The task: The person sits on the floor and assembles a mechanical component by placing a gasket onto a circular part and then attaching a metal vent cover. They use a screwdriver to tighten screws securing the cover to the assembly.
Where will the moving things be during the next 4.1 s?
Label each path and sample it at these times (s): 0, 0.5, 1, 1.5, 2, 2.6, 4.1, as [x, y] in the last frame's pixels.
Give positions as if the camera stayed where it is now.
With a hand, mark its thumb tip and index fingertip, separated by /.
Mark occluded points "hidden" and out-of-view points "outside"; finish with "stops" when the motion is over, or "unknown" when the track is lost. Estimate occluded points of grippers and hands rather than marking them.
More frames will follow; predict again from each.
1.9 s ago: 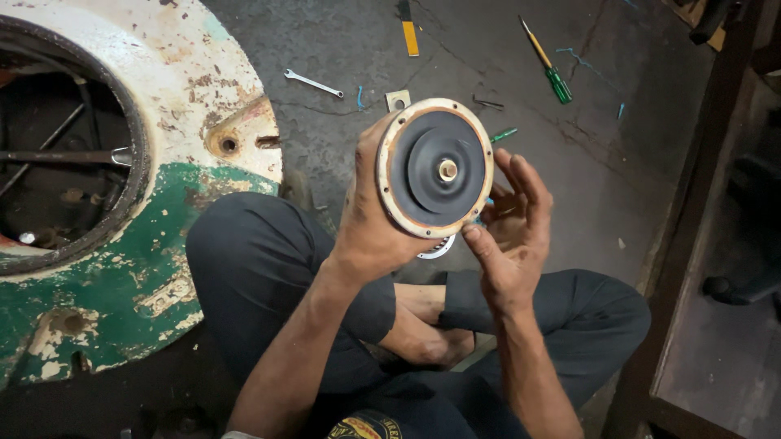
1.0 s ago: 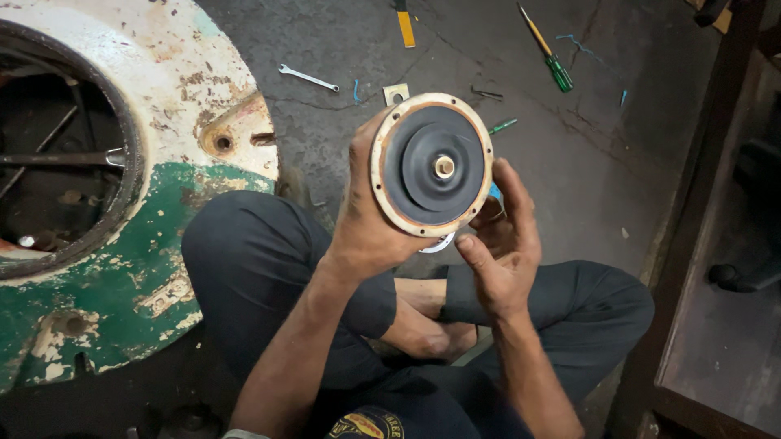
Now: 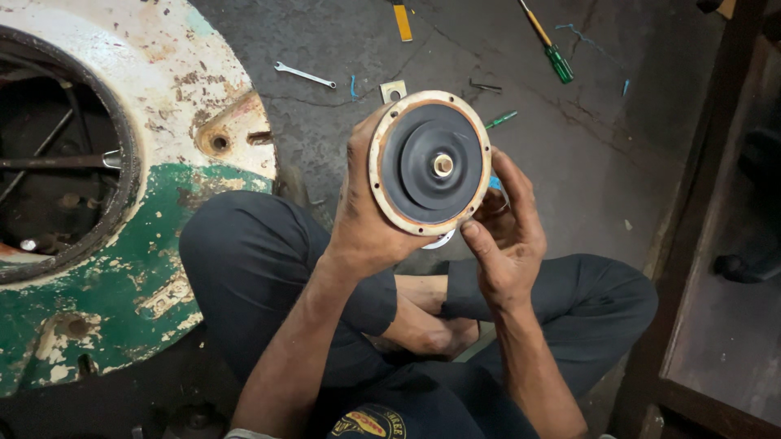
round horn body with black diaphragm and bracket: [430, 163] [428, 162] [429, 163] [429, 165] [430, 165] [428, 162] [408, 172]
chrome slotted vent cover: [439, 240] [439, 240] [439, 240] hidden hidden [583, 269] [421, 176]
right hand: [463, 223]/[501, 156] [464, 222]/[496, 155] [467, 206]/[485, 163] [404, 223]/[414, 195] [421, 213]/[435, 186] [642, 263]/[582, 197] [393, 244]/[432, 112]

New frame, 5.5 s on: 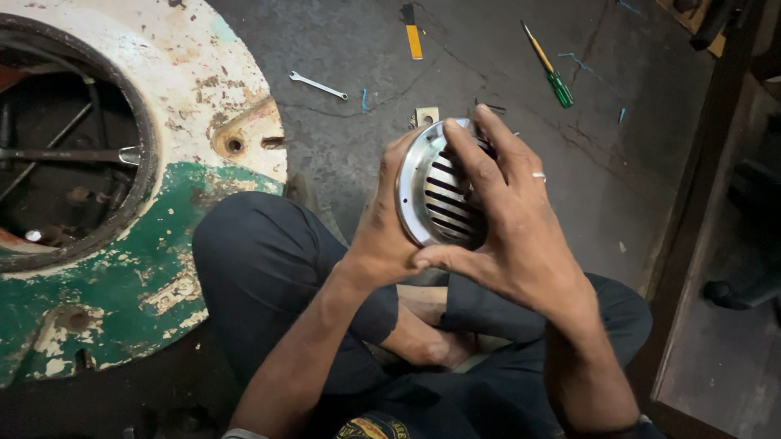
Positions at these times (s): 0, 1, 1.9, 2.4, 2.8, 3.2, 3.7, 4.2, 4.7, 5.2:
round horn body with black diaphragm and bracket: [430, 183] [459, 190] [463, 191] [471, 188] [444, 171] [446, 166] [443, 155] [436, 161] [439, 164] [441, 166]
chrome slotted vent cover: [449, 188] [463, 189] [465, 191] [472, 192] [447, 173] [448, 167] [447, 156] [438, 163] [441, 165] [444, 167]
small green tester screwdriver: [519, 134] [519, 134] [519, 134] [519, 134] [519, 134] [506, 125] [560, 137] [575, 159] [541, 176] [568, 171]
left hand: [478, 253]/[421, 138] [465, 265]/[435, 145] [466, 266]/[435, 143] [468, 217]/[450, 147] [442, 178]/[426, 139] [444, 173]/[425, 135] [441, 159]/[422, 121] [436, 167]/[413, 126] [441, 170]/[416, 129] [442, 173]/[420, 131]
right hand: [417, 278]/[456, 131] [534, 216]/[534, 164] [535, 209]/[560, 170] [521, 203]/[540, 185] [496, 138]/[494, 135] [502, 118]/[527, 120] [548, 149]/[585, 125] [538, 187]/[599, 147] [493, 208]/[542, 178] [523, 197]/[583, 159]

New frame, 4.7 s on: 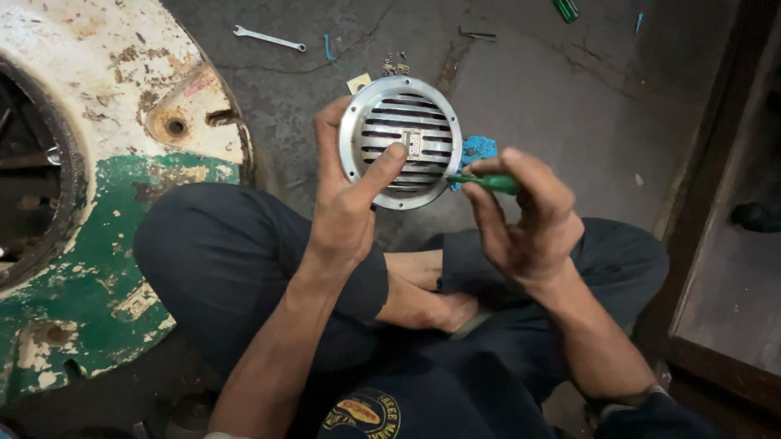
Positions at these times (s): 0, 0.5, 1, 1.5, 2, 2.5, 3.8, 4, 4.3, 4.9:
round horn body with black diaphragm and bracket: [397, 141] [400, 144] [406, 149] [420, 169] [417, 169] [425, 171] [422, 179] [427, 177] [424, 180] [431, 193]
chrome slotted vent cover: [400, 143] [404, 145] [410, 151] [427, 172] [420, 172] [431, 175] [424, 184] [433, 181] [424, 185] [434, 196]
small green tester screwdriver: [482, 182] [525, 166] [592, 117] [492, 113] [419, 128] [501, 178] [439, 140] [482, 167] [437, 144] [467, 147]
left hand: [398, 150]/[366, 101] [401, 153]/[371, 103] [407, 161]/[383, 111] [430, 181]/[398, 122] [432, 182]/[401, 120] [434, 184]/[404, 129] [435, 185]/[410, 132] [440, 190]/[411, 135] [436, 191]/[407, 132] [445, 199]/[415, 137]
right hand: [467, 186]/[516, 151] [501, 170]/[569, 120] [583, 127]/[645, 74] [462, 129]/[524, 76] [443, 136]/[493, 87] [491, 147]/[599, 91] [441, 130]/[486, 80] [465, 155]/[536, 113] [433, 148]/[472, 107] [445, 142]/[488, 95]

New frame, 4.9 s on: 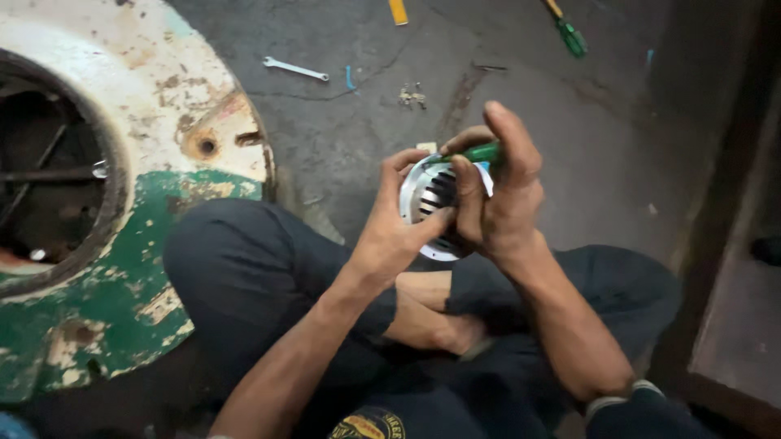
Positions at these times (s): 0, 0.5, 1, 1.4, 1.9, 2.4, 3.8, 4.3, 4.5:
round horn body with black diaphragm and bracket: [441, 201] [440, 202] [442, 199] [438, 197] [438, 196] [450, 199] [480, 243] [474, 257] [483, 262]
chrome slotted vent cover: [443, 205] [440, 206] [442, 203] [438, 202] [438, 201] [454, 204] [486, 248] [481, 262] [491, 271]
small green tester screwdriver: [466, 155] [458, 156] [463, 156] [462, 154] [461, 152] [518, 146] [418, 178] stops
left hand: [453, 207]/[426, 149] [452, 206]/[428, 150] [454, 208]/[428, 150] [454, 209]/[428, 149] [449, 211]/[427, 150] [459, 217]/[433, 151] [488, 257]/[483, 197] [485, 274]/[483, 214] [492, 289]/[500, 228]
right hand: [453, 153]/[490, 109] [452, 152]/[492, 108] [450, 151]/[495, 105] [455, 159]/[501, 114] [452, 159]/[499, 111] [508, 146]/[583, 105] [499, 183]/[458, 184] [489, 200]/[445, 206] [493, 204]/[449, 205]

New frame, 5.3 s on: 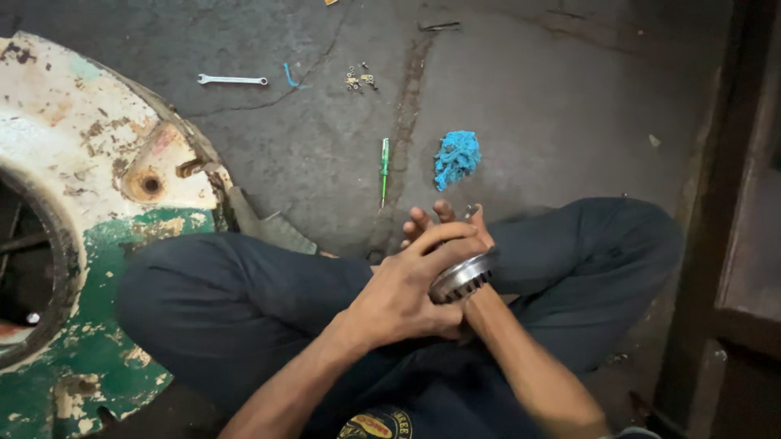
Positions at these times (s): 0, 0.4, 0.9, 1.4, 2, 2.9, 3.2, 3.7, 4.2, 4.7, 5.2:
round horn body with black diaphragm and bracket: [454, 259] [454, 266] [459, 290] [461, 298] [459, 298] [405, 276] [413, 282] [406, 278] [409, 274] [410, 277] [409, 270]
chrome slotted vent cover: [463, 279] [466, 287] [477, 313] [475, 318] [466, 321] [409, 281] [414, 289] [408, 284] [413, 284] [415, 287] [422, 283]
left hand: [458, 317]/[484, 251] [464, 318]/[487, 251] [477, 342]/[490, 283] [476, 350]/[486, 291] [462, 357]/[478, 297] [407, 291]/[396, 241] [406, 297]/[402, 252] [405, 292]/[400, 249] [420, 294]/[411, 247] [429, 299]/[410, 250] [435, 297]/[410, 249]
right hand: [466, 207]/[427, 207] [469, 226]/[431, 219] [479, 260]/[448, 245] [482, 270]/[443, 257] [482, 274]/[441, 266] [425, 221]/[395, 241] [379, 205]/[376, 193] [347, 210]/[337, 201] [420, 248]/[420, 236] [416, 261]/[406, 247] [425, 262]/[423, 243]

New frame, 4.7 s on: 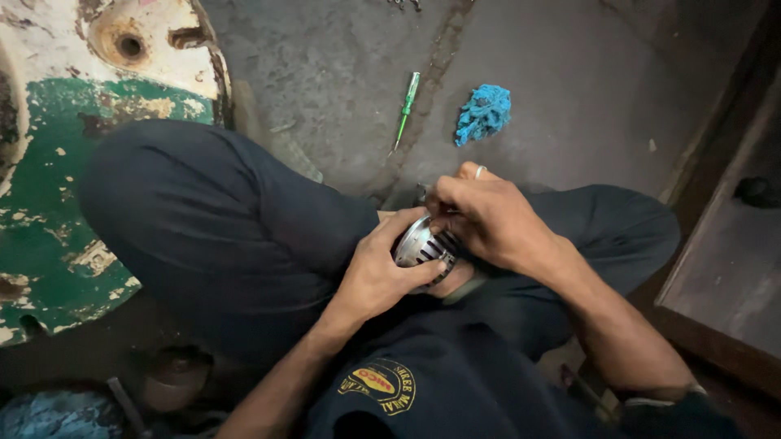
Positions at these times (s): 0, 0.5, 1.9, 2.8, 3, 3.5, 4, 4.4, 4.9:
round horn body with black diaphragm and bracket: [422, 241] [422, 234] [440, 156] stops
chrome slotted vent cover: [426, 252] [433, 250] [445, 168] stops
tiny metal nut: hidden hidden hidden hidden hidden hidden hidden [431, 30] [452, 158]
left hand: [441, 267]/[424, 213] [446, 266]/[424, 211] [458, 167]/[445, 137] [458, 166]/[450, 141] [459, 163]/[452, 140] [457, 166]/[449, 139] [458, 167]/[450, 142] [462, 164]/[444, 130] [459, 167]/[435, 127]
right hand: [440, 225]/[437, 207] [442, 228]/[445, 208] outside [416, 10]/outside [407, 9]/outside [395, 1]/outside [396, 3]/outside [419, 50]/[419, 44] [460, 158]/[453, 154]

